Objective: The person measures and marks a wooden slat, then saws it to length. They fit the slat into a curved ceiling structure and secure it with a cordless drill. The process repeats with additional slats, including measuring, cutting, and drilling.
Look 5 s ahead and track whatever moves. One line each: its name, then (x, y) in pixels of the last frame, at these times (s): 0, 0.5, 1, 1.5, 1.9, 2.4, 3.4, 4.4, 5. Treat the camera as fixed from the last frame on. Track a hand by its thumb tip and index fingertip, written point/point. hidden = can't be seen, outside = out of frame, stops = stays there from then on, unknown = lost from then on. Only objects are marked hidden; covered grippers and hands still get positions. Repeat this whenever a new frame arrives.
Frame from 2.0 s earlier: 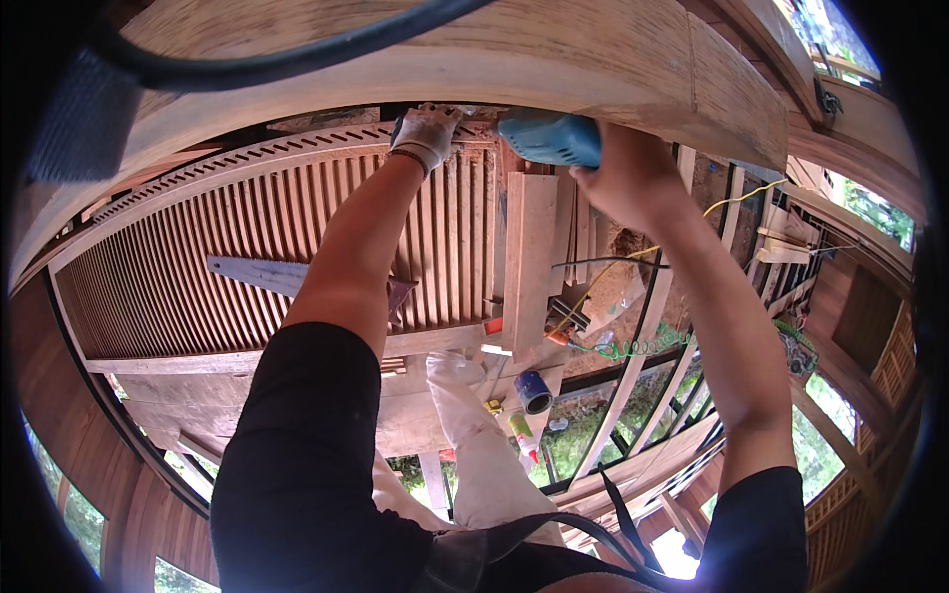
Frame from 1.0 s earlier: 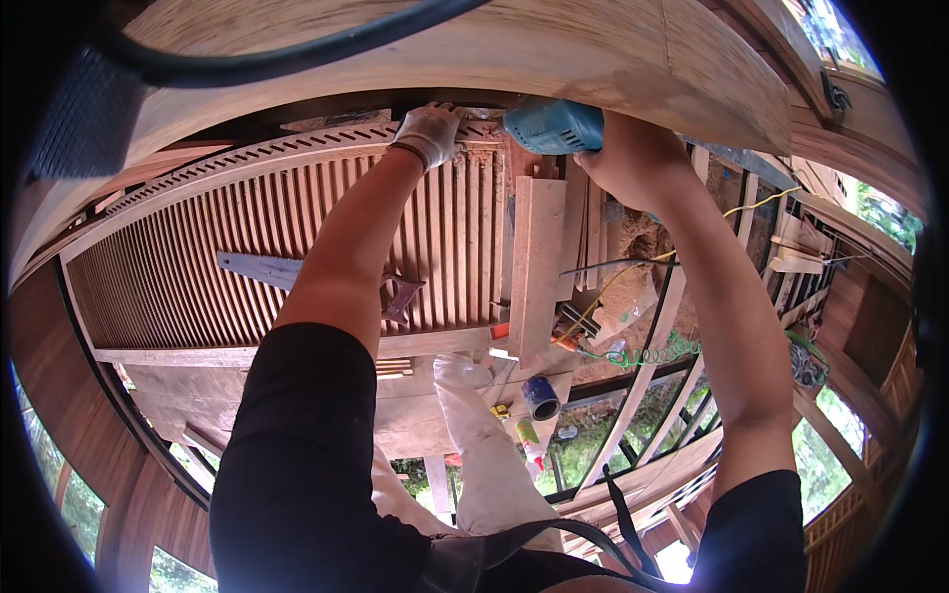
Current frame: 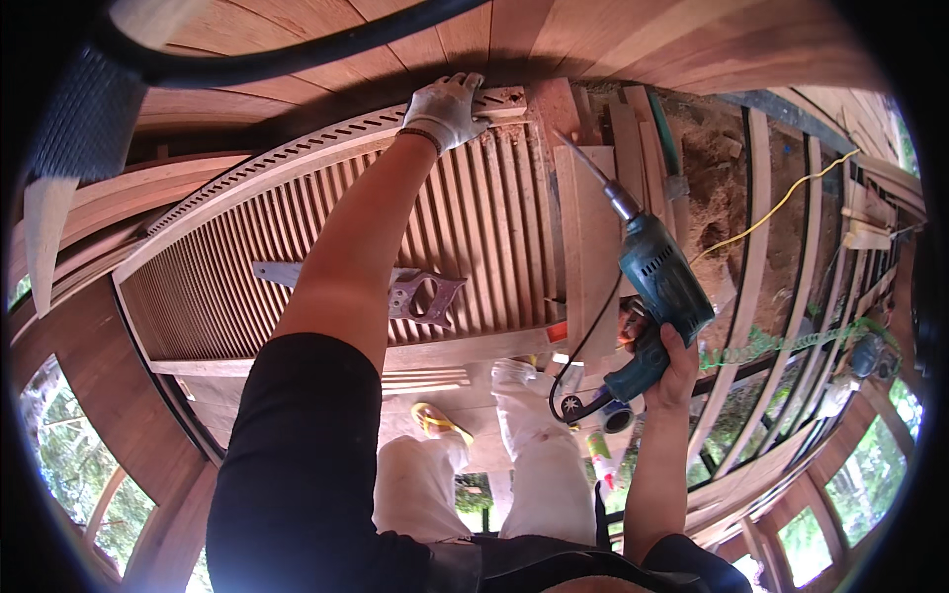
teal corded power drill: (661, 282) (669, 380) (608, 390) (590, 375) (587, 395) stops
wide wooden plank with tenon ends: (592, 245) (592, 245) (592, 245) (592, 245) (592, 245) (598, 219) (529, 51) (522, 67) (516, 111)
left hand: (489, 122)/(475, 77) (487, 108)/(471, 56) (464, 345)/(474, 329) (461, 340)/(468, 326) (454, 338)/(465, 323) (421, 316)/(421, 293) (461, 88)/outside (360, 266)/(344, 232) (350, 292)/(343, 268)
right hand: (669, 322)/(661, 298) (667, 385)/(657, 366) (606, 386)/(598, 373) (589, 372)/(576, 366) (614, 365)/(621, 367) (579, 218)/(635, 193) (459, 59)/outside (499, 9)/outside outside

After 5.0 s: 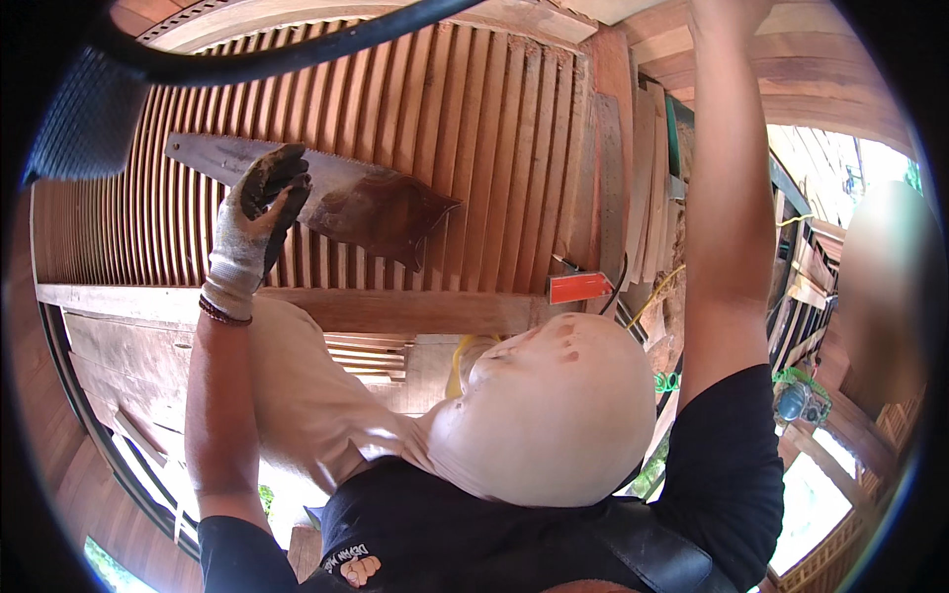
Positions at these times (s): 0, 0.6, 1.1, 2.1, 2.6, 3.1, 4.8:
wide wooden plank with tenon ends: (630, 7) (609, 15) hidden outside hidden hidden hidden
small marking pen: hidden hidden hidden hidden (526, 416) hidden (569, 29)
left hand: (288, 189)/(290, 152) (304, 144)/(309, 96) unknown

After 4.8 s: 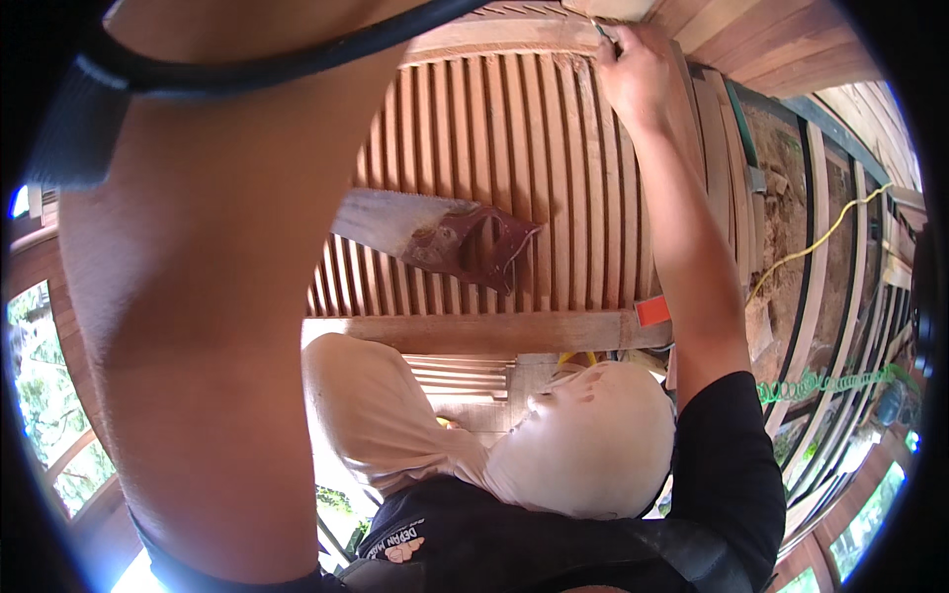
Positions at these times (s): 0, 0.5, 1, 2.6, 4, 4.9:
teal corded power drill: (660, 412) (660, 412) (660, 412) (660, 412) (715, 467) outside
wide wooden plank with tenon ends: hidden hidden (631, 0) (402, 235) (402, 252) (402, 252)
small marking pen: (605, 34) (613, 40) (669, 51) hidden hidden hidden
right hand: (601, 37)/(607, 28) (616, 28)/(614, 24) (655, 32)/(655, 22) (801, 520)/(808, 495) (701, 467)/(699, 459) (809, 51)/outside

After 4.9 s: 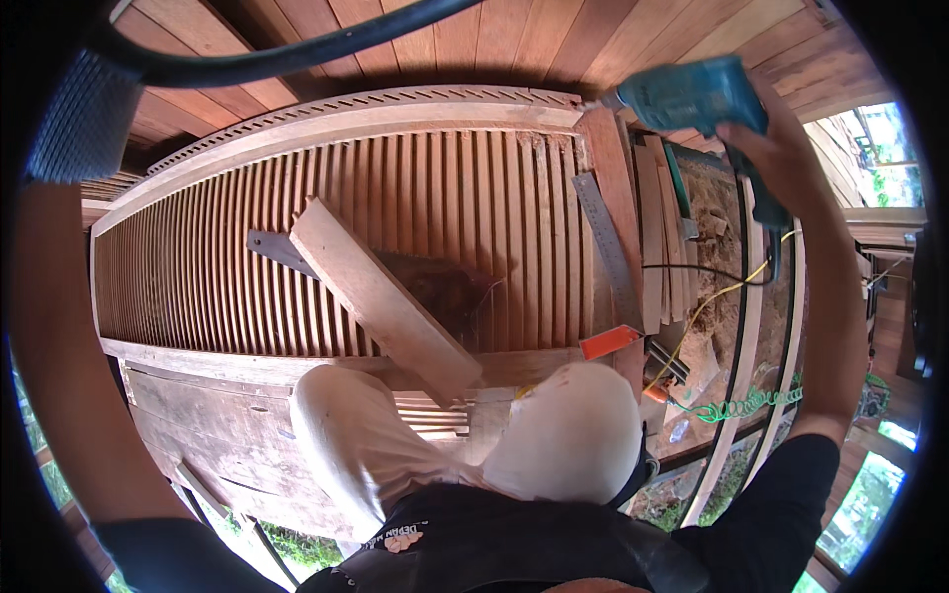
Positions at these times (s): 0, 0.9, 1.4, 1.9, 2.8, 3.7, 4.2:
teal corded power drill: (694, 98) (639, 24) (610, 18) (640, 21) (672, 19) (639, 15) (635, 17)
right hand: (730, 131)/(731, 78) (692, 55)/(677, 2) (689, 48)/outside (692, 66)/(663, 1) (747, 86)/(743, 15) (712, 64)/outside (702, 61)/outside

